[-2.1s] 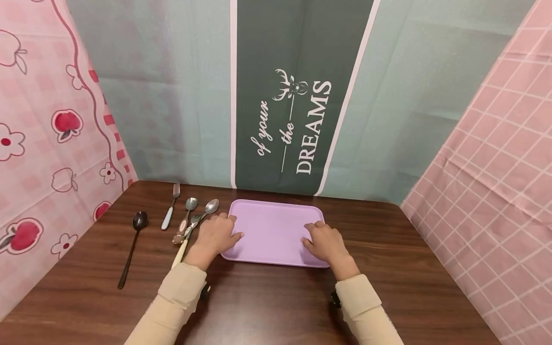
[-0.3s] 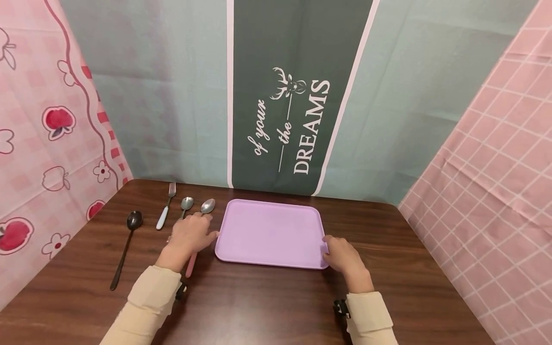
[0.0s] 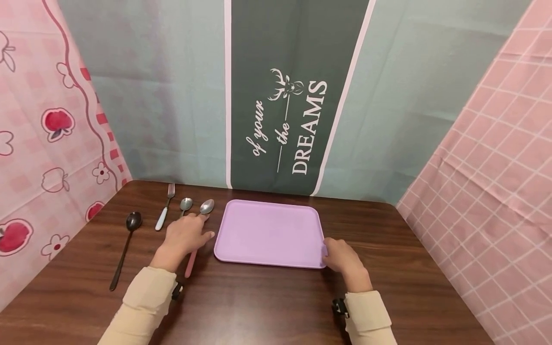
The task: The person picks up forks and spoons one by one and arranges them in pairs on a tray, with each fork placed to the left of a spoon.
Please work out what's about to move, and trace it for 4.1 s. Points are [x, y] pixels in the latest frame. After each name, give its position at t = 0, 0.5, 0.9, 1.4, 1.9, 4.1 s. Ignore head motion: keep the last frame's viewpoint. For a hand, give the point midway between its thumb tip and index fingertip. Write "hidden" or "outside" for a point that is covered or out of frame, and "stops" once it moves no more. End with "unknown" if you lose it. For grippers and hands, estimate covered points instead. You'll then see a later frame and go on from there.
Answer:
left hand: [213, 228] [206, 233] [199, 233] [189, 232] [177, 239] [148, 262]
right hand: [333, 256] [327, 264] [328, 267] [328, 269] [328, 270] [335, 265]

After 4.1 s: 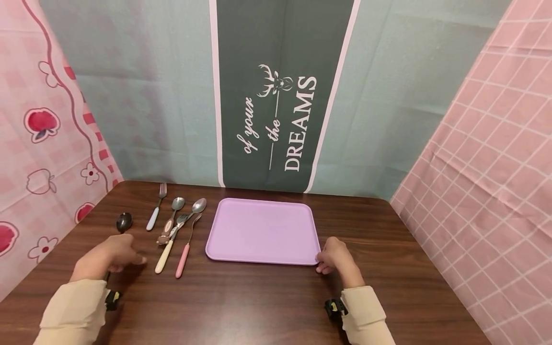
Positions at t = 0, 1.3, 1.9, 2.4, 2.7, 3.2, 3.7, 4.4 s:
yellow-handled fork: [171, 243] [168, 242] [168, 242] [167, 243] [166, 241] [168, 238] [168, 225] [172, 224]
left hand: [138, 262] [161, 265] [161, 265] [158, 264] [158, 264] [159, 259] [160, 249] [164, 242]

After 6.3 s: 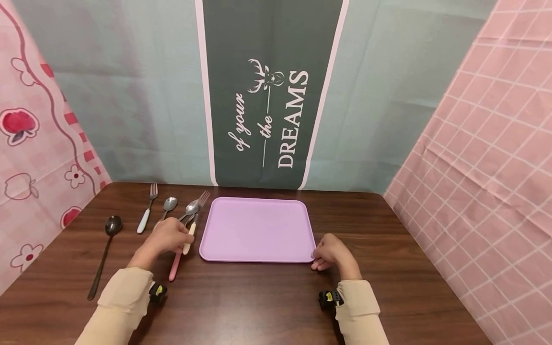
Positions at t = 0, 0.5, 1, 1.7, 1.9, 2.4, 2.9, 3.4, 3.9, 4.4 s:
yellow-handled fork: [194, 222] [200, 220] [206, 221] [214, 221] [213, 223] stops
left hand: [192, 244] [198, 241] [205, 242] [212, 242] [211, 243] [215, 246] [213, 242] [215, 245] [217, 238] [214, 242]

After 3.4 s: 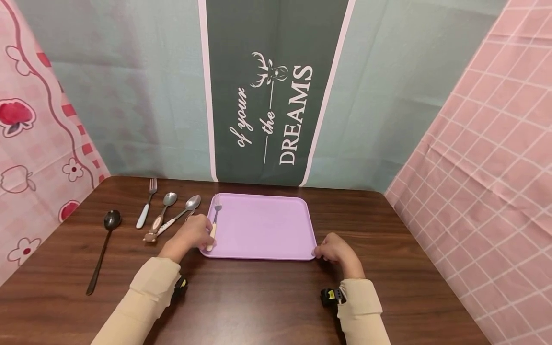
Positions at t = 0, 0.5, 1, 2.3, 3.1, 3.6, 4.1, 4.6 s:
left hand: [215, 242] [218, 235] [214, 239] [187, 227] [173, 231] [165, 231] [165, 231] [169, 221]

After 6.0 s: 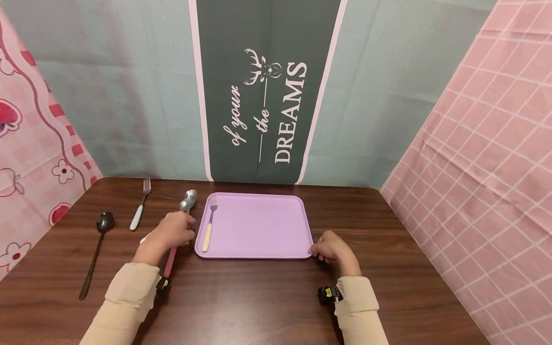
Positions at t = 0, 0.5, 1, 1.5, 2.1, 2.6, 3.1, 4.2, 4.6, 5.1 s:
spoon with brown bear handle: [185, 217] [198, 218] [210, 221] [216, 222] [222, 224] stops
left hand: [194, 228] [200, 235] [219, 231] [225, 231] [228, 236] [223, 239] [224, 240] [221, 238] [212, 235] [196, 238]

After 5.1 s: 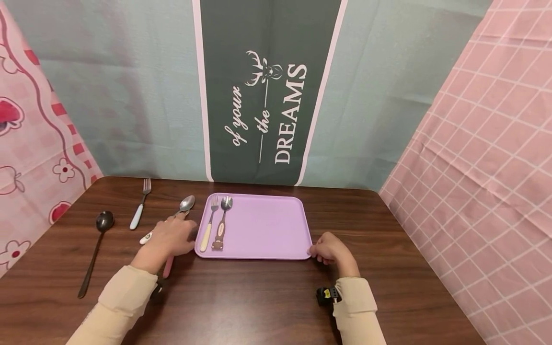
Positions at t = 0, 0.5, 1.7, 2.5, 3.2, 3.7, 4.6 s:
pink-handled fork: [174, 243] [174, 243] [172, 243] [168, 238] [170, 236] [174, 234] [198, 222]
left hand: [196, 237] [183, 244] [169, 263] [169, 251] [171, 252] [176, 251] [205, 235]

